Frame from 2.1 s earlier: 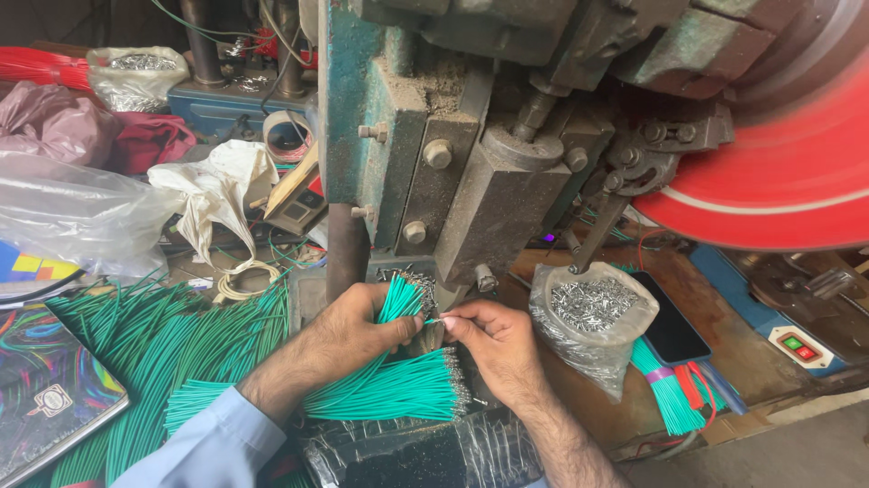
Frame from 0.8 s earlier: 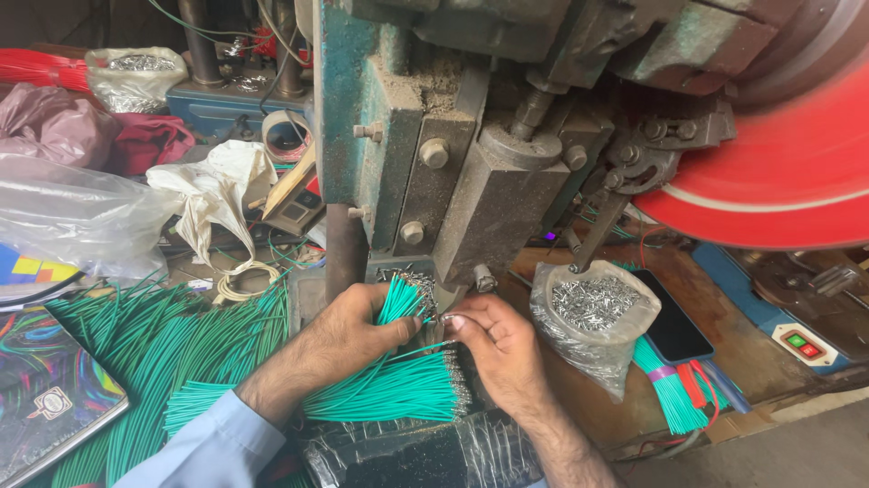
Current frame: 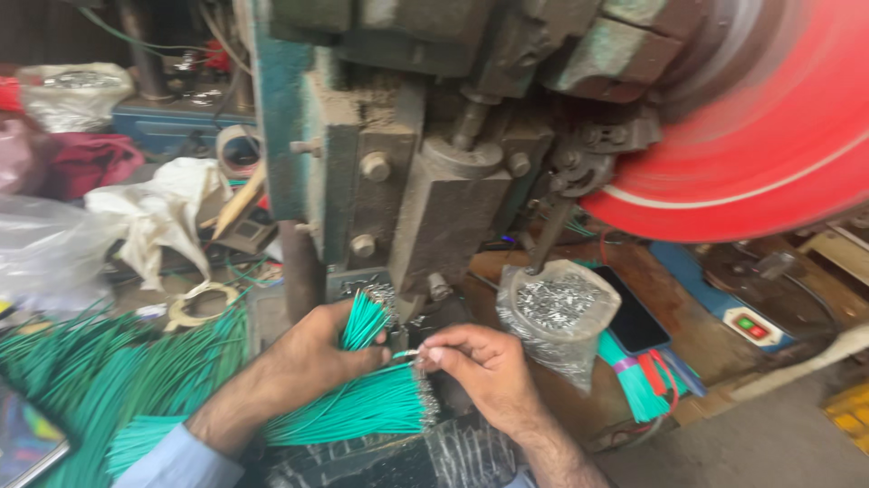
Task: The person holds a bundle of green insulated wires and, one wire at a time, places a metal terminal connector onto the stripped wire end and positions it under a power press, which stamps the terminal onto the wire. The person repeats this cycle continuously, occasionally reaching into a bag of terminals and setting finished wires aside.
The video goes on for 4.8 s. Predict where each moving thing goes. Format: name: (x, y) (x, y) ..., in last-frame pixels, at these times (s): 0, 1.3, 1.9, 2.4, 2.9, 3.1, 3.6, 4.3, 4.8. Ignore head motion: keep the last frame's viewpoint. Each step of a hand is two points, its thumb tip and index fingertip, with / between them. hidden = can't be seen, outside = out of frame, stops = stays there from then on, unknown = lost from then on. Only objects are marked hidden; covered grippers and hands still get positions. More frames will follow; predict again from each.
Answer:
small metal terminal: hidden (467, 385) (409, 327) (404, 333) hidden hidden hidden hidden hidden
small metal terminal: hidden hidden hidden hidden (466, 382) (465, 340) (405, 331) hidden hidden
small metal terminal: hidden hidden hidden hidden hidden hidden hidden (456, 382) (413, 329)
left hand: (386, 355)/(383, 343) (386, 346)/(386, 354) (375, 337)/(376, 336) (380, 341)/(379, 339) (386, 349)/(383, 355) (386, 345)/(382, 351) (381, 339)/(376, 345) (384, 347)/(379, 352) (376, 342)/(373, 347)
right hand: (438, 350)/(429, 340) (475, 386)/(468, 379) (418, 330)/(412, 320) (416, 338)/(409, 329) (475, 382)/(470, 380) (470, 343)/(460, 340) (415, 332)/(410, 327) (461, 377)/(456, 368) (432, 336)/(423, 325)

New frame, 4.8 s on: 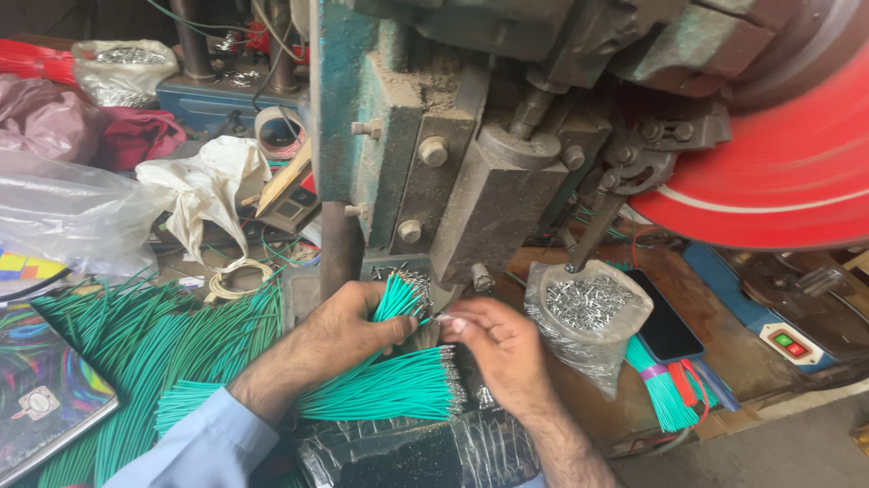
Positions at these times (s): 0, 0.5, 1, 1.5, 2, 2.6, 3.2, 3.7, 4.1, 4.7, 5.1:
small metal terminal: hidden hidden hidden (471, 364) (441, 316) (440, 335) hidden hidden hidden hidden hidden
small metal terminal: hidden hidden hidden hidden hidden hidden (467, 326) (433, 320) (432, 321) (432, 321) hidden
right hand: (463, 327)/(454, 315) (446, 324)/(440, 318) (480, 376)/(470, 369) (485, 359)/(478, 351) (450, 319)/(444, 314) (457, 339)/(449, 328) (475, 331)/(468, 321) (445, 322)/(439, 316) (445, 322)/(439, 317) (445, 324)/(437, 317) (492, 386)/(485, 373)

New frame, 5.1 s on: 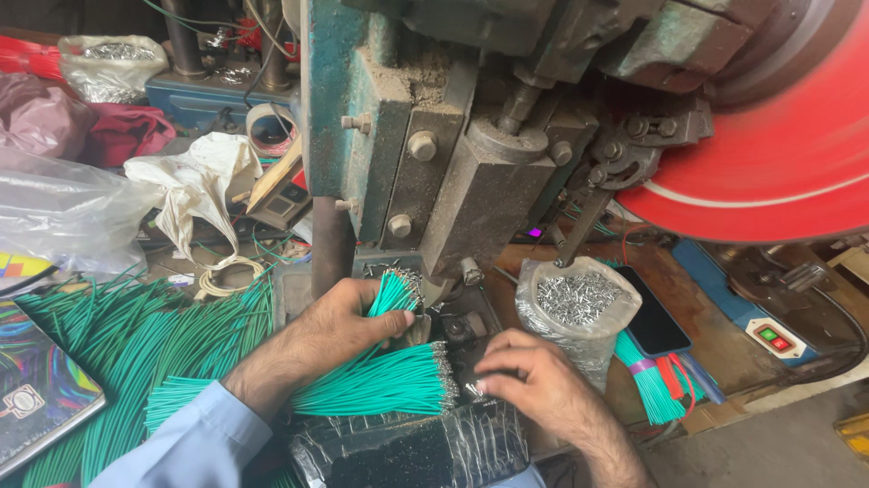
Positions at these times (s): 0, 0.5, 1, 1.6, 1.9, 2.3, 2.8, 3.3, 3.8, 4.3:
small metal terminal: (474, 388) (467, 326) (427, 310) (426, 313) hidden hidden hidden hidden hidden hidden
small metal terminal: hidden hidden hidden hidden hidden hidden (478, 365) (433, 314) (426, 313) hidden
right hand: (483, 379)/(476, 366) (475, 329)/(474, 319) (455, 310)/(445, 300) (437, 317)/(431, 309) (436, 318)/(430, 310) (477, 346)/(465, 338) (486, 369)/(486, 361) (452, 319)/(446, 308) (437, 317)/(432, 314) (482, 352)/(471, 341)

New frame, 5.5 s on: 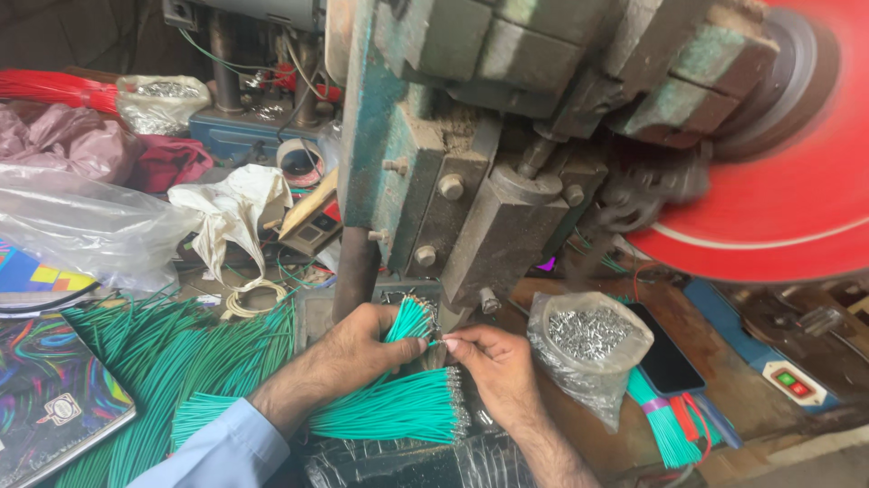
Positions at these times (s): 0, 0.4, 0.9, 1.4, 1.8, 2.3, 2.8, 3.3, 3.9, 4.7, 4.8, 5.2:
small metal terminal: (443, 342) (453, 361) hidden hidden hidden hidden hidden hidden hidden hidden hidden hidden
small metal terminal: hidden hidden hidden hidden hidden hidden hidden (495, 413) (482, 350) (446, 337) (447, 340) (453, 351)
right hand: (452, 346)/(446, 340) (472, 369)/(461, 359) (496, 407)/(497, 402) (457, 345)/(450, 338) (452, 346)/(446, 341) (450, 348)/(443, 342) (506, 418)/(502, 408) (503, 414)/(496, 403) (489, 357)/(481, 351) (459, 344)/(451, 335) (458, 343)/(452, 336) (478, 358)/(469, 344)

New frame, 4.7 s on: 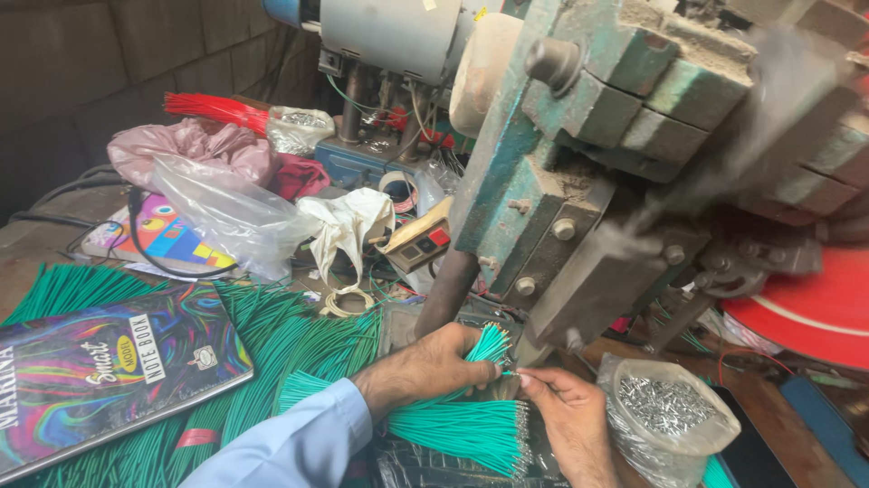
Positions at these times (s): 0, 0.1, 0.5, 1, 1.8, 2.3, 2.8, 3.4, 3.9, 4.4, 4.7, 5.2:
small metal terminal: hidden hidden hidden hidden hidden hidden (553, 406) (511, 376) (515, 386) hidden hidden hidden
small metal terminal: hidden hidden hidden hidden hidden hidden hidden hidden hidden hidden (538, 390) (510, 379)
right hand: (527, 383)/(520, 373) (526, 383)/(520, 375) (544, 402)/(536, 387) (562, 443)/(561, 433) (524, 382)/(518, 375) (544, 426)/(535, 413) (561, 416)/(552, 406) (521, 384)/(516, 376) (530, 403)/(521, 388) (563, 456)/(557, 441) (550, 397)/(545, 386) (520, 385)/(513, 378)

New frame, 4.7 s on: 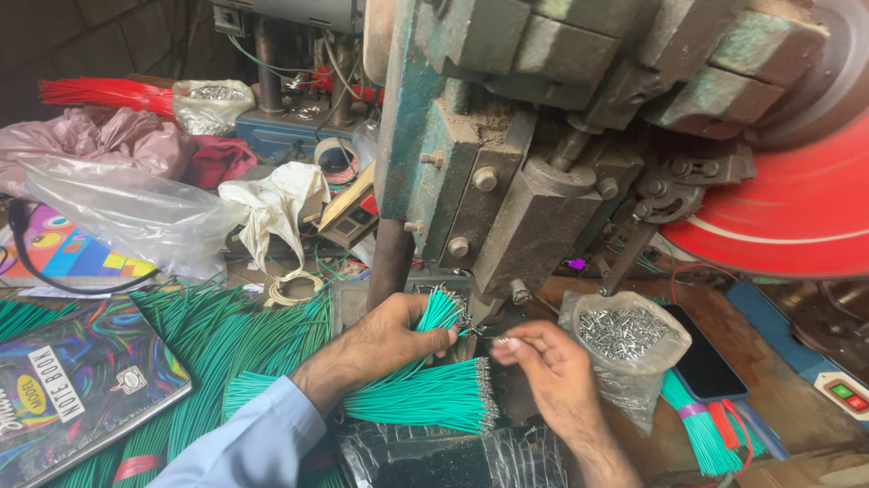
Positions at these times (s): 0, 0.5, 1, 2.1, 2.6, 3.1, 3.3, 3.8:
bundle of green wires: (439, 313) (438, 313) (438, 314) (437, 312) (439, 313) (444, 330) (445, 334) (455, 370)
small metal terminal: (500, 340) (471, 334) (470, 334) hidden hidden hidden hidden hidden
left hand: (456, 337)/(449, 344) (452, 335)/(448, 340) (455, 341)/(451, 341) (451, 336)/(447, 339) (450, 338)/(444, 343) (457, 365)/(455, 352) (458, 364)/(456, 355) (461, 401)/(452, 381)
right hand: (512, 344)/(506, 335) (481, 338)/(474, 333) (484, 348)/(476, 337) (485, 337)/(480, 327) (480, 340)/(474, 334) (583, 335)/(577, 323) (615, 341)/(606, 329) (584, 356)/(578, 350)

